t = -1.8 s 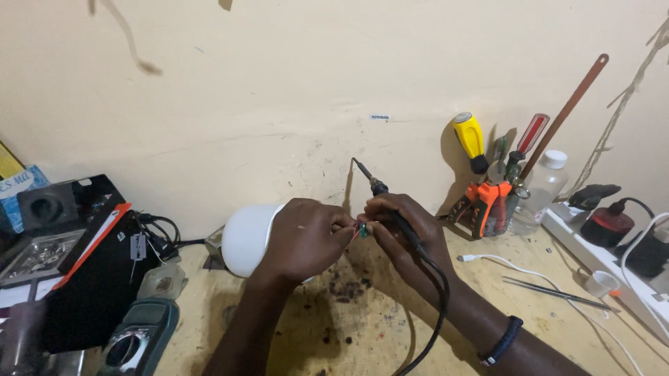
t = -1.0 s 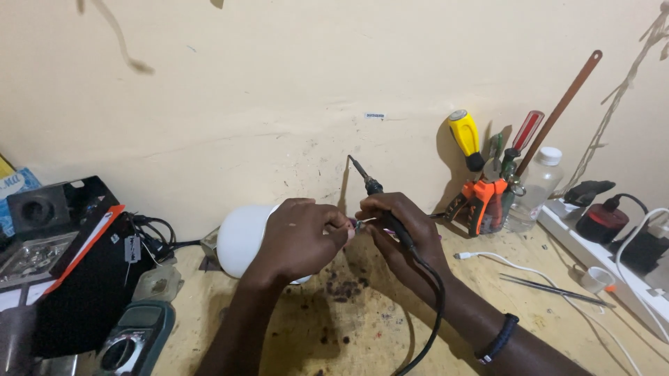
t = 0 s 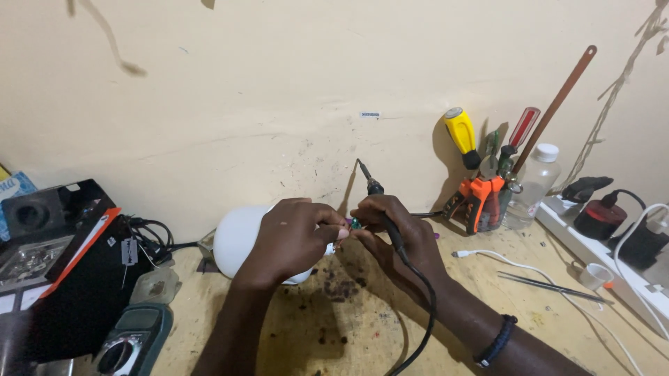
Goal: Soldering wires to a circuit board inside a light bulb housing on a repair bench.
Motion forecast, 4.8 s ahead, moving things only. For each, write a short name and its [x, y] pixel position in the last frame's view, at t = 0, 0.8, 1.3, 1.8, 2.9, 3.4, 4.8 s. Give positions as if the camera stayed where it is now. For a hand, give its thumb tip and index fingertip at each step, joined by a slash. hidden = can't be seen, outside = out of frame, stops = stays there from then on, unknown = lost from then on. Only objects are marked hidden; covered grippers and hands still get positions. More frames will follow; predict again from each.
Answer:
black soldering iron: [384, 208] [380, 210] [378, 211] [378, 212] [381, 209] [378, 211] [410, 192]
left hand: [336, 226]/[343, 231] [340, 230]/[343, 228] [341, 231]/[345, 230] [339, 232]/[346, 232] [336, 237]/[346, 217] stops
right hand: [356, 227]/[360, 200] [352, 231]/[355, 203] [351, 233]/[354, 203] [351, 232]/[354, 204] [357, 228]/[359, 193] [353, 232]/[356, 196] [396, 188]/[389, 169]

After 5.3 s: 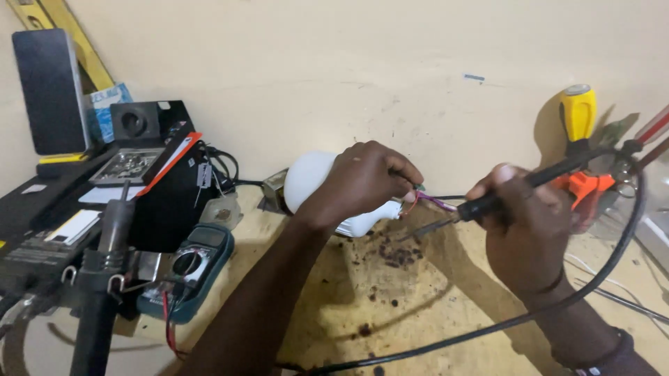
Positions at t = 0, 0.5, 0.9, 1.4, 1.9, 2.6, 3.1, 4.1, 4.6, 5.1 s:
black soldering iron: [493, 201] [374, 245] [363, 245] [360, 245] [360, 245] [358, 245] [527, 187] [516, 168] [513, 169] [509, 169]
right hand: [508, 165]/[477, 203] [360, 246]/[358, 247] [349, 242]/[348, 256] [347, 242]/[344, 255] [347, 243]/[342, 257] [347, 242]/[343, 254] [542, 163]/[528, 182] [529, 141]/[512, 161] [522, 142]/[506, 162] [519, 145]/[502, 164]

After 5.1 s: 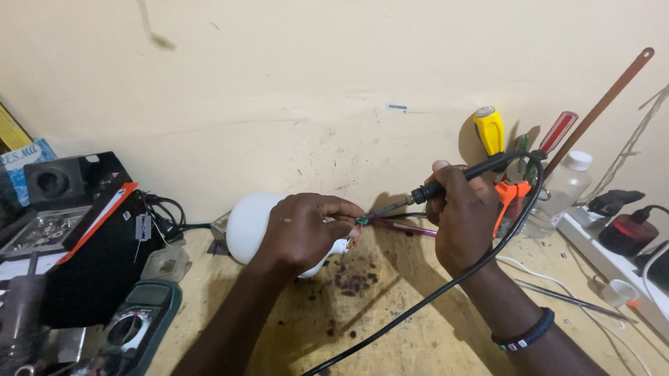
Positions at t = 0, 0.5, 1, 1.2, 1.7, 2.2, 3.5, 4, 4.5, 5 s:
black soldering iron: [437, 188] [435, 189] [435, 188] [434, 189] [434, 190] [434, 190] [435, 191] [434, 192] [444, 187] [445, 174]
left hand: [349, 224]/[360, 210] [350, 223]/[361, 208] [348, 223]/[359, 209] [347, 224]/[359, 210] [348, 222]/[360, 208] [349, 225]/[360, 210] [347, 223]/[359, 208] [348, 224]/[359, 209] [351, 224]/[362, 209] [350, 233]/[357, 195]
right hand: [441, 165]/[430, 184] [438, 164]/[428, 183] [439, 164]/[428, 182] [438, 164]/[427, 182] [438, 164]/[427, 183] [435, 169]/[426, 185] [439, 166]/[430, 182] [436, 168]/[429, 184] [455, 163]/[445, 179] [432, 166]/[425, 153]

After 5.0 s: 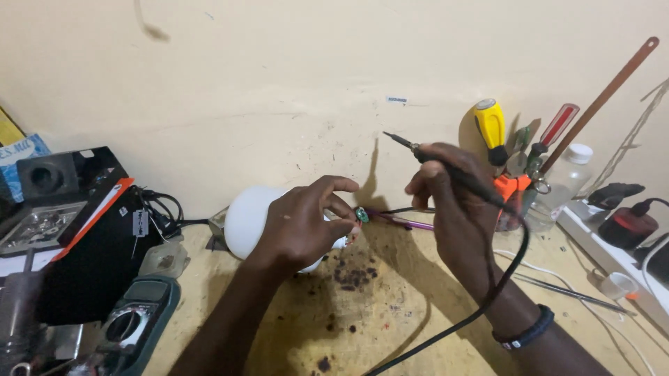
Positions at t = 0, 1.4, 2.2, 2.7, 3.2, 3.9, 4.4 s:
black soldering iron: [444, 167] [392, 196] [390, 201] [393, 201] [446, 177] [442, 185] [438, 187]
left hand: [349, 227]/[356, 189] [352, 231]/[352, 219] [350, 232]/[353, 223] [368, 241]/[362, 222] [350, 231]/[352, 214] stops
right hand: [432, 159]/[424, 146] [371, 223]/[373, 192] [363, 235]/[368, 198] [366, 226]/[371, 200] [438, 173]/[432, 170] [440, 166]/[431, 190] [438, 167]/[430, 191]

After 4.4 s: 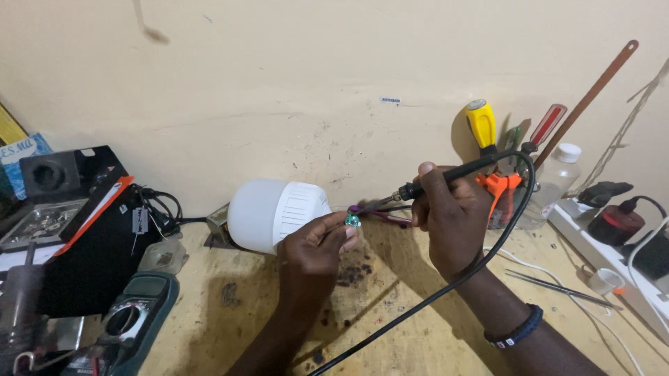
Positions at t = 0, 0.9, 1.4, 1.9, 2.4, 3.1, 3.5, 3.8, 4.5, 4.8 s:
small green circuit board: [352, 220] [357, 225] [360, 231] [359, 234] [358, 226] stops
left hand: [346, 227]/[349, 214] [353, 237]/[355, 221] [353, 237]/[356, 227] [354, 239]/[357, 228] [351, 237]/[355, 223] [351, 236]/[352, 222] [351, 233]/[353, 222] stops
right hand: [428, 165]/[420, 189] [439, 163]/[427, 178] [435, 166]/[425, 182] [434, 169]/[423, 184] [444, 168]/[434, 183] [434, 177]/[425, 191] [433, 177]/[425, 193] [433, 178]/[425, 193] [433, 172]/[426, 194] [434, 169]/[425, 198]

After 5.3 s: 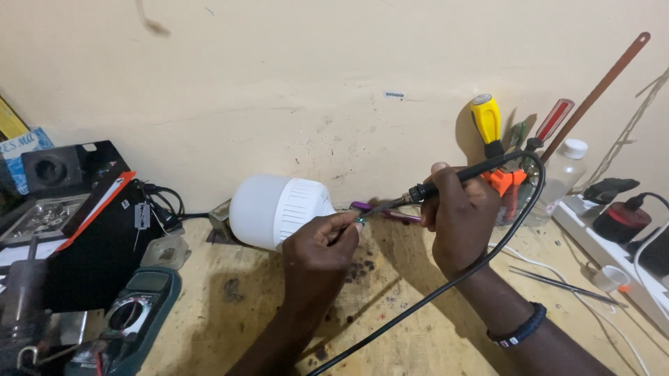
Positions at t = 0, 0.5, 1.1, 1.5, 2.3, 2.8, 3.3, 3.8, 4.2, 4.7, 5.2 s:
right hand: [440, 166]/[430, 192] [436, 166]/[429, 192] [435, 165]/[423, 191] [437, 162]/[425, 189] [434, 167]/[425, 178] [417, 179]/[422, 193] [414, 180]/[416, 198] [414, 177]/[417, 202] [413, 175]/[417, 205] [414, 176]/[416, 201] [417, 174]/[419, 193]

